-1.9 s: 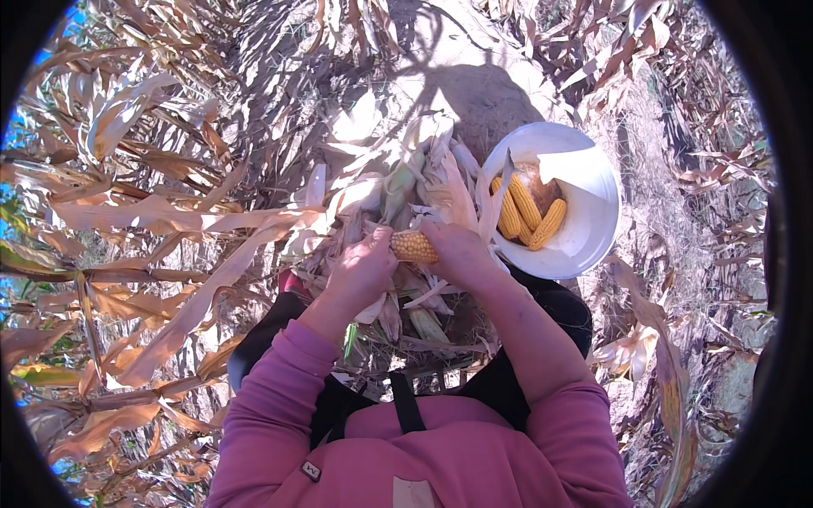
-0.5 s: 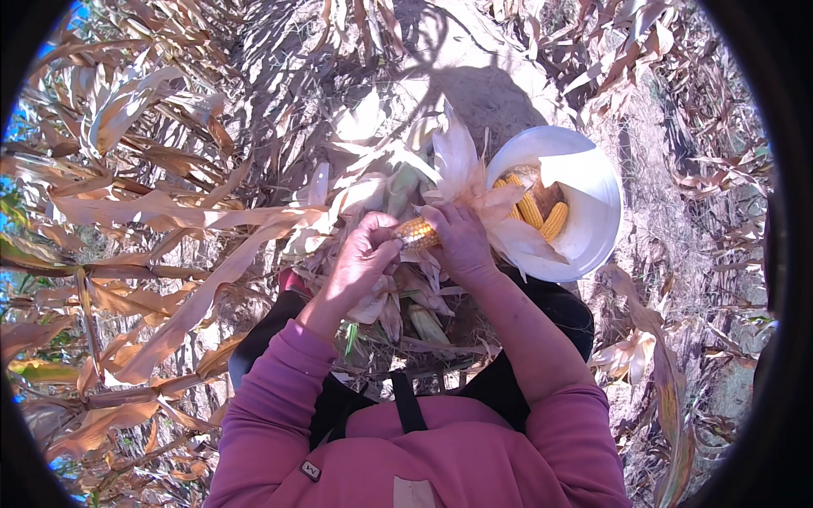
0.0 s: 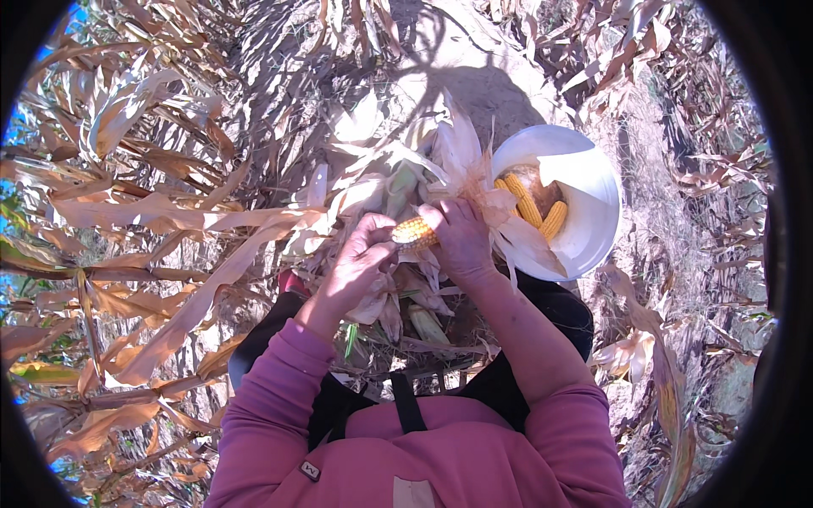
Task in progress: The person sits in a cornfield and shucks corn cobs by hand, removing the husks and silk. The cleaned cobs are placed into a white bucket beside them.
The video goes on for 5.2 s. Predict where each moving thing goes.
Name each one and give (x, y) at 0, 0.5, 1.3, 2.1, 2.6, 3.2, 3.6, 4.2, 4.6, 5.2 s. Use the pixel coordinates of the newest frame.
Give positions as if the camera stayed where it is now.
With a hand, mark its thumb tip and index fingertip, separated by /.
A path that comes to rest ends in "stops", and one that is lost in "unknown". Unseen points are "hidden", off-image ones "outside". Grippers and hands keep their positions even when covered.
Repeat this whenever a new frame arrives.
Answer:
yellow corn cob: (427, 227) (427, 228) (427, 228) (431, 241) (428, 240) (425, 249) (422, 246) (416, 260) (415, 263) (425, 266)
dry pinkish corn husk: (480, 194) (484, 194) (485, 194) (501, 205) (497, 204) (500, 214) (500, 220) (479, 246) (451, 282) (445, 306)
left hand: (391, 246)/(396, 230) (396, 242)/(397, 233) (397, 245)/(398, 235) (397, 255)/(409, 231) (390, 258)/(403, 237) (400, 259)/(395, 236) (390, 246)/(397, 225) (390, 254)/(403, 240) (392, 251)/(406, 241) (395, 264)/(400, 228)
right hand: (433, 236)/(424, 210) (430, 238)/(421, 210) (433, 233)/(423, 209) (423, 254)/(422, 227) (425, 252)/(420, 224) (420, 257)/(422, 236) (419, 262)/(422, 238) (410, 286)/(400, 237) (406, 291)/(398, 249) (412, 289)/(399, 257)

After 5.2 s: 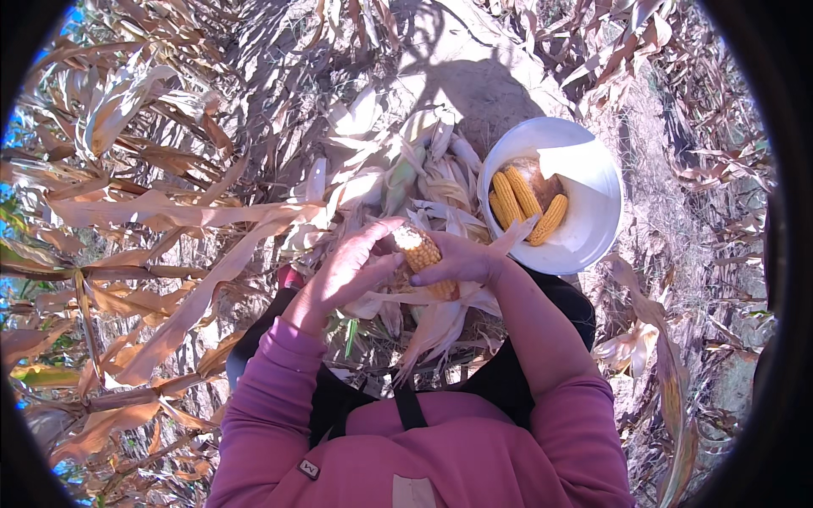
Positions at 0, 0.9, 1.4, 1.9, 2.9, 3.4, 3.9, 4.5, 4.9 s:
yellow corn cob: (426, 260) (376, 247) (387, 249) (347, 227) (417, 204) (412, 205) (406, 208) (424, 198) (429, 191)
dry pinkish corn husk: (447, 302) (395, 306) (395, 321) (439, 324) stops
left hand: (395, 258)/(400, 222) (368, 215)/(367, 207) (424, 270)/(404, 235) (313, 197)/(326, 191) (424, 264)/(421, 265) (400, 247)/(383, 218) (410, 245)/(412, 244) (427, 267)/(420, 238) (428, 277)/(421, 287)
right hand: (412, 284)/(399, 251) (382, 285)/(379, 256) (382, 287)/(375, 264) (423, 309)/(423, 288) (429, 214)/(414, 205) (422, 221)/(410, 209) (411, 244)/(414, 210) (435, 209)/(420, 197) (431, 210)/(430, 195)

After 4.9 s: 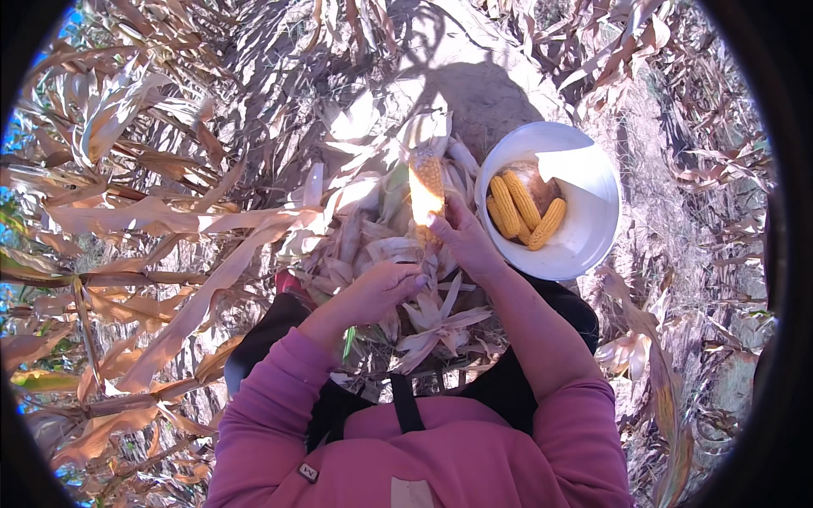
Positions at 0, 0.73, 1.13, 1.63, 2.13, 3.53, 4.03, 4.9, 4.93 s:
yellow corn cob: (427, 197) (385, 236) (519, 200) (527, 182) stops
large yellow corn cob: hidden hidden hidden hidden hidden (401, 221) (401, 227) (381, 241) (370, 239)
pale cream corn husk: hidden hidden hidden hidden hidden hidden hidden (351, 208) (328, 197)
left hand: (425, 284)/(418, 294) (384, 236)/(385, 227) (386, 235)/(382, 217) (337, 224)/(350, 212) (304, 267)/(309, 255) (400, 266)/(392, 240) (413, 252)/(400, 235) (343, 200)/(359, 199) (333, 198)/(349, 195)
right hand: (429, 217)/(428, 201) (393, 266)/(406, 219) (520, 195)/(503, 197) (443, 242)/(440, 242) (437, 255)/(442, 249) (411, 190)/(398, 194) (421, 185)/(398, 186) (417, 200)/(400, 215) (410, 204)/(396, 223)

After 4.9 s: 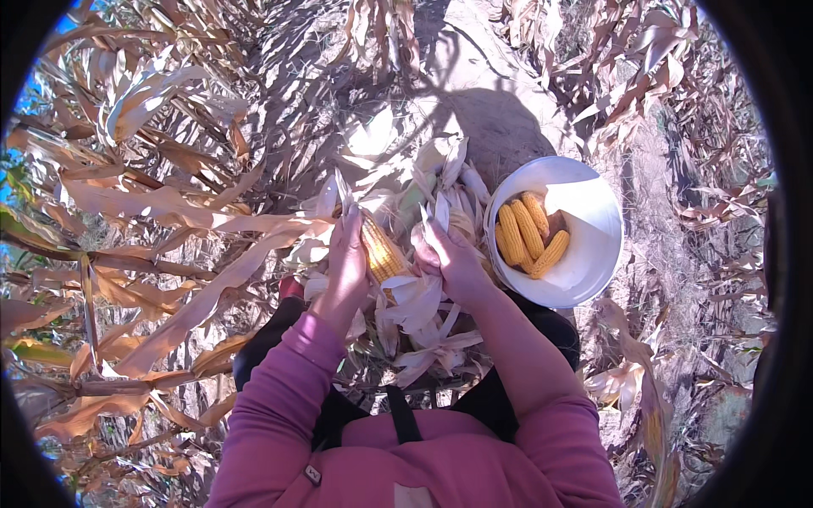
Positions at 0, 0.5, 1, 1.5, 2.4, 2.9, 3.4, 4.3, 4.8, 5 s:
large yellow corn cob: (384, 254) (365, 250) (389, 253) (394, 264) (445, 225) (399, 254) (410, 271) (388, 260) (401, 266) (400, 268)
pale cream corn husk: (347, 210) (323, 188) (353, 206) (344, 215) (358, 355) stops
left hand: (352, 211)/(367, 210) (321, 192)/(348, 197) (352, 209)/(376, 211) (349, 214)/(369, 224) (402, 254)/(398, 233) (401, 257)/(409, 241) (407, 269)/(417, 250) (382, 247)/(393, 236) (394, 259)/(402, 243) (385, 249)/(401, 240)
right hand: (426, 224)/(411, 241) (429, 309)/(399, 303) (396, 293)/(406, 255) (384, 302)/(383, 264) (439, 230)/(434, 220) (404, 275)/(409, 255) (422, 253)/(427, 248) (421, 319)/(423, 310) (415, 271)/(420, 276) (439, 246)/(440, 251)

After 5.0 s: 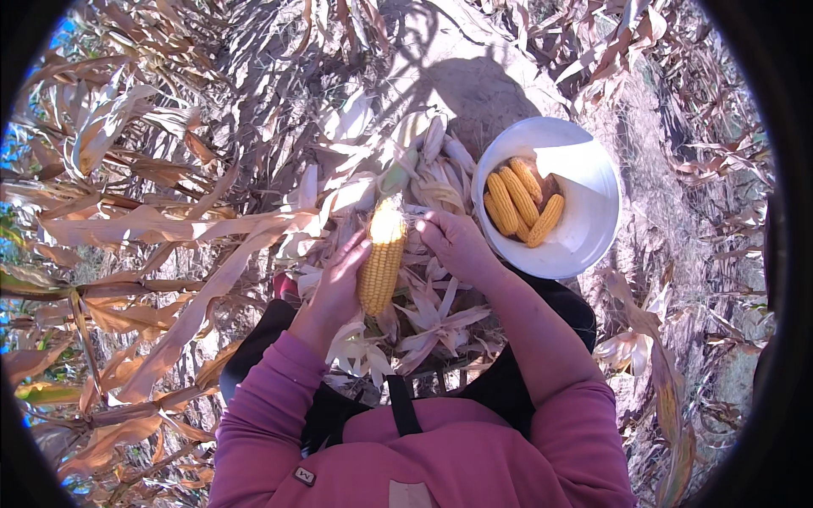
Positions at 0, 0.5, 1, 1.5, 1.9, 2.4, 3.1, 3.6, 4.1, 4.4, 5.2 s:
large yellow corn cob: (382, 255) (377, 256) (384, 258) (390, 243) (390, 241) (392, 243) (378, 252) (398, 252) (400, 255) (399, 263) (398, 264)
left hand: (364, 238)/(381, 226) (379, 253)/(384, 231) (387, 253)/(386, 230) (398, 270)/(383, 228) (399, 268)/(381, 230) (390, 270)/(375, 231) (381, 253)/(380, 223) (394, 266)/(396, 232) (392, 268)/(385, 224) (382, 271)/(381, 228) (379, 274)/(381, 237)
right hand: (421, 227)/(423, 232) (407, 237)/(406, 238) (430, 221)/(430, 236) (412, 240)/(418, 242) (417, 242)/(415, 244) (416, 239)/(416, 247) (417, 278)/(421, 273) (397, 268)/(399, 217) (394, 268)/(394, 212) (395, 278)/(390, 217) (396, 285)/(383, 223)

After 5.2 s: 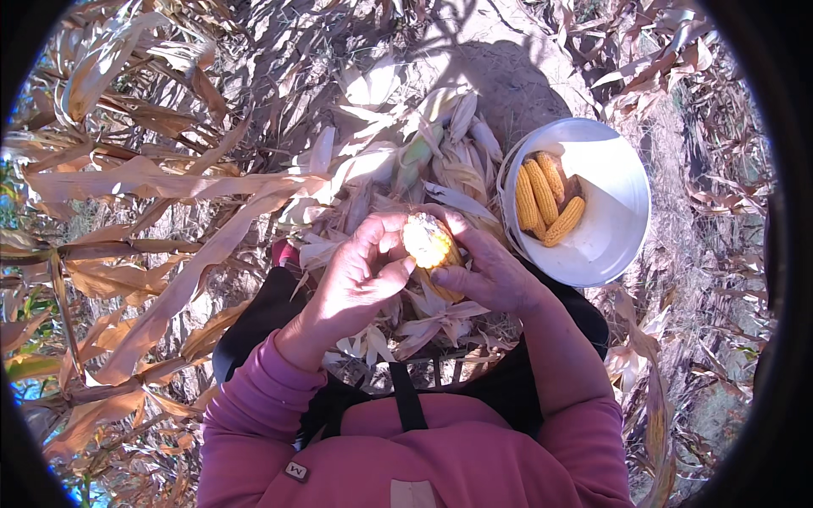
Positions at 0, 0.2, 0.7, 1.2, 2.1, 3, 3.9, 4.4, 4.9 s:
large yellow corn cob: (434, 254) (435, 256) (438, 266) (442, 272) (438, 265) (427, 252) (432, 248) stops
left hand: (411, 262)/(419, 220) (410, 264)/(420, 223) (404, 259)/(409, 235) (395, 262)/(404, 245) (406, 258)/(410, 248) (398, 243)/(411, 230) (399, 240)/(413, 225) (405, 238)/(415, 225) (402, 240)/(410, 229)
right hand: (432, 279)/(422, 204) (434, 277)/(423, 203) (430, 283)/(420, 218) (434, 291)/(420, 229) (428, 292)/(428, 234) (422, 274)/(425, 222) (428, 264)/(434, 221) stops

